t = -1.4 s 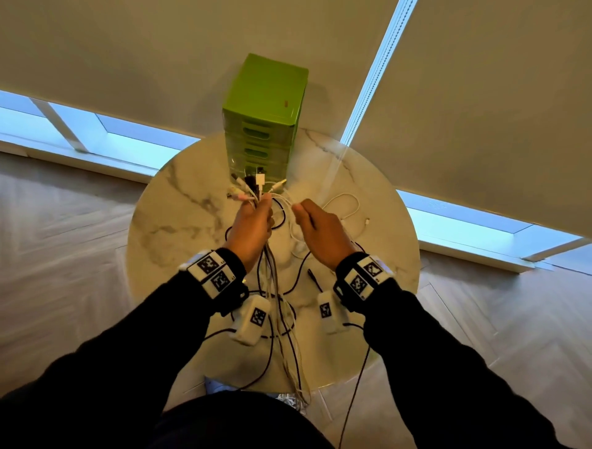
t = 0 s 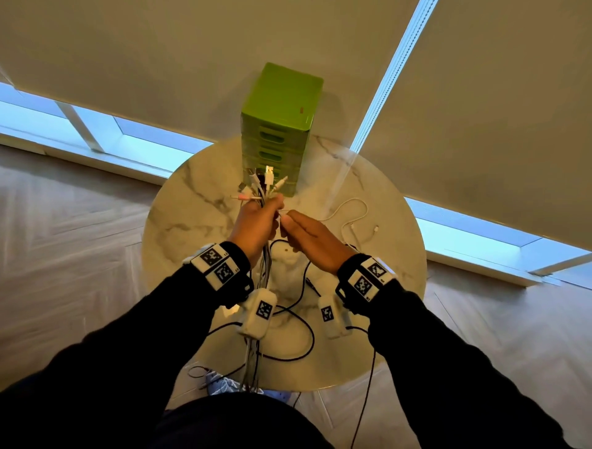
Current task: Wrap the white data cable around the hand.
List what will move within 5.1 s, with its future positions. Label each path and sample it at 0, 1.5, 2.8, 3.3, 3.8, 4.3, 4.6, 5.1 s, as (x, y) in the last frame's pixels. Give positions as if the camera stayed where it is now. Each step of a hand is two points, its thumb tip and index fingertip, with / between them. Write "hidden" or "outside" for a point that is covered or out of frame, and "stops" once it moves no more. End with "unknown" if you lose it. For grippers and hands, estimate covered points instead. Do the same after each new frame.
bundle of data cables: (264, 213) (413, 244) (391, 250) (450, 284) (463, 280) (502, 320) (573, 348) (590, 345)
white data cable: (282, 218) (419, 325) (472, 334) hidden hidden hidden hidden hidden
left hand: (280, 193)/(281, 210) (438, 228)/(441, 244) (412, 225)/(417, 242) (489, 292)/(484, 285) (515, 234)/(490, 262) (563, 324)/(540, 334) (473, 410)/(473, 394) (510, 390)/(504, 374)
right hand: (284, 216)/(284, 236) (426, 332)/(426, 322) (469, 330)/(462, 344) (385, 323)/(380, 307) (482, 352)/(482, 374) (478, 320)/(462, 319) (557, 351)/(569, 371) (570, 350)/(590, 373)

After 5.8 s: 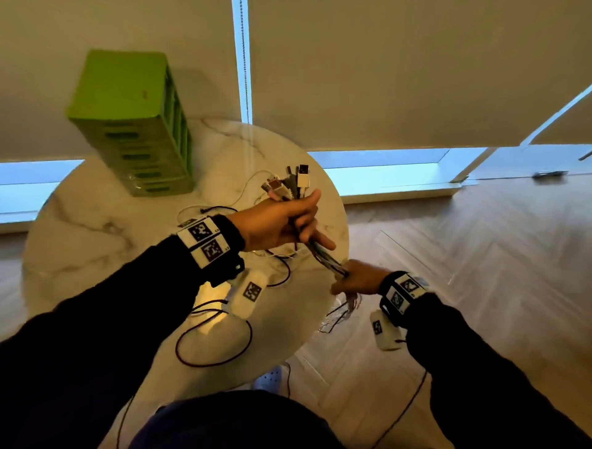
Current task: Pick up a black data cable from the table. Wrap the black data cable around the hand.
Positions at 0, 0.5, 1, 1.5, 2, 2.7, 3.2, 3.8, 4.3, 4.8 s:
bundle of data cables: (301, 220) (231, 211) (228, 212) (219, 218) (210, 227) (192, 250) (185, 252) (175, 256) (169, 247) (162, 238)
white data cable: (282, 234) (282, 234) (274, 225) (272, 159) (244, 165) (217, 213) (197, 224) (219, 210) (187, 207) (182, 233)
black data cable: (222, 305) (222, 305) (222, 305) (222, 305) (222, 305) (222, 305) (222, 305) (222, 305) (222, 305) (239, 235)
left hand: (317, 193)/(299, 221) (242, 171)/(230, 181) (236, 176)/(222, 186) (227, 187)/(212, 199) (216, 203)/(200, 215) (196, 209)/(198, 225) (189, 218)/(200, 223) (179, 215)/(182, 203) (173, 198)/(182, 210) (147, 190)/(165, 214)
right hand: (331, 292)/(344, 294) (242, 300)/(266, 294) (269, 214)/(284, 220) (269, 141)/(272, 146) (244, 157)/(244, 162) (218, 207)/(223, 212) (204, 209)/(209, 216) (214, 179)/(214, 184) (191, 204)/(193, 208) (190, 234)/(196, 253)

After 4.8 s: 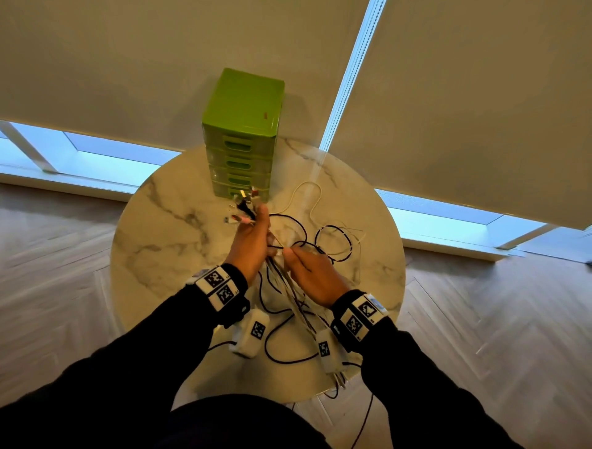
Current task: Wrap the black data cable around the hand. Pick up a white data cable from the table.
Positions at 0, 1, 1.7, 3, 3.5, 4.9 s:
bundle of data cables: (263, 248) (258, 246) (210, 228) (183, 222) (289, 230) (417, 305)
white data cable: (281, 248) (275, 226) (317, 255) (202, 208) (307, 230) (429, 312)
black data cable: (301, 255) (283, 272) stops
left hand: (263, 203)/(269, 227) (262, 200)/(279, 217) (208, 174)/(220, 195) (170, 167)/(185, 187) (314, 191)/(318, 202) (448, 277)/(456, 289)
right hand: (286, 250)/(288, 269) (272, 230)/(267, 236) (326, 251)/(332, 265) (309, 244)/(310, 252) (309, 245)/(302, 244) (414, 327)/(417, 302)

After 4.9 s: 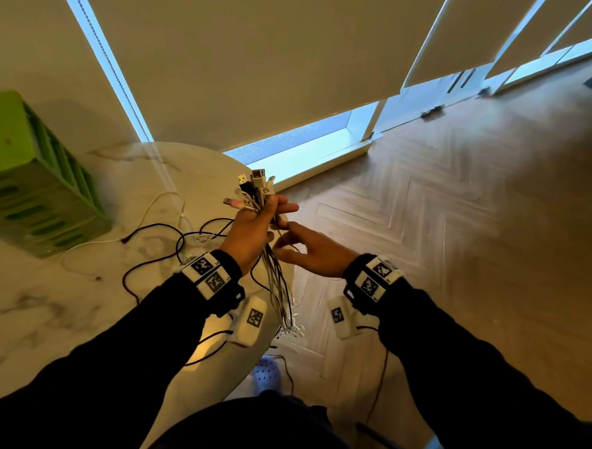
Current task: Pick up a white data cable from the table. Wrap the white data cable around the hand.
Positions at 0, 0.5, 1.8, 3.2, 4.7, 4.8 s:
bundle of data cables: (265, 233) (238, 224) (218, 189) (123, 289) (108, 284) (85, 280)
white data cable: (280, 231) (304, 285) hidden hidden hidden hidden
white data cable: (202, 243) hidden hidden (198, 249) (128, 261) (132, 270)
left hand: (271, 194)/(286, 200) (234, 183)/(254, 193) (190, 135)/(199, 147) (100, 245)/(101, 269) (65, 239)/(91, 250) (32, 238)/(63, 250)
right hand: (276, 251)/(273, 229) (335, 246)/(338, 253) (269, 289)/(293, 291) (211, 248)/(199, 240) (149, 262)/(163, 270) (164, 267)/(183, 284)

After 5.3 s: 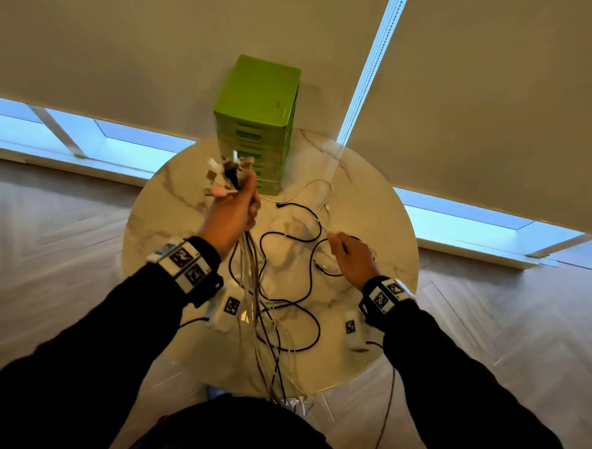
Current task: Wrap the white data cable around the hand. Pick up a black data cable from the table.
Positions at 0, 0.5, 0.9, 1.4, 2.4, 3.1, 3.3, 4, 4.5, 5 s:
bundle of data cables: (244, 227) (268, 240) (206, 203) (254, 240) (262, 239) (381, 265) (406, 286) (425, 310) (413, 290) (457, 306)
white data cable: (319, 225) (288, 243) (304, 252) (310, 249) (310, 242) (429, 298) (436, 355) (455, 345) (463, 372) hidden
left hand: (251, 172)/(255, 198) (271, 193)/(281, 212) (189, 142)/(203, 161) (274, 202)/(281, 221) (284, 203)/(289, 219) (412, 238)/(416, 253) (437, 251)/(447, 270) (456, 282)/(464, 299) (441, 258)/(447, 274) (501, 303)/(485, 310)
right hand: (330, 234)/(334, 254) (286, 252)/(295, 268) (334, 275)/(340, 289) (303, 223)/(307, 236) (298, 250)/(297, 214) (459, 297)/(446, 296) (469, 364)/(462, 362) (427, 352)/(429, 338) (469, 416)/(477, 407) (430, 307)/(430, 304)

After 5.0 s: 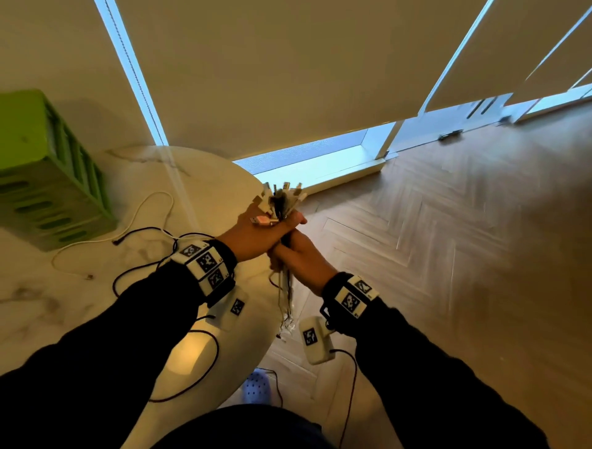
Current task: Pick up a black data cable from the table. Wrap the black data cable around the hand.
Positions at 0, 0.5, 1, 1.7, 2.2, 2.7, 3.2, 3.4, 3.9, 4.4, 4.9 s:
bundle of data cables: (282, 231) (308, 228) (311, 219) (348, 208) (376, 211) (314, 228) (206, 199) (170, 210) (117, 274) (112, 288) (110, 289)
left hand: (303, 209)/(306, 221) (332, 222)/(326, 219) (346, 197)/(337, 185) (336, 266)/(329, 257) (356, 273)/(353, 257) (332, 198)/(322, 220) (191, 153)/(179, 161) (140, 160)/(141, 167) (91, 224)/(68, 242) (100, 239)/(80, 257) (98, 242)/(81, 262)
right hand: (267, 245)/(263, 244) (301, 235)/(289, 237) (301, 232)/(291, 245) (327, 215)/(328, 234) (363, 208)/(377, 214) (297, 296)/(296, 300) (288, 280)/(301, 278) (253, 322)/(257, 302) (246, 320)/(239, 303) (219, 266)/(211, 263) (200, 271)/(198, 268)

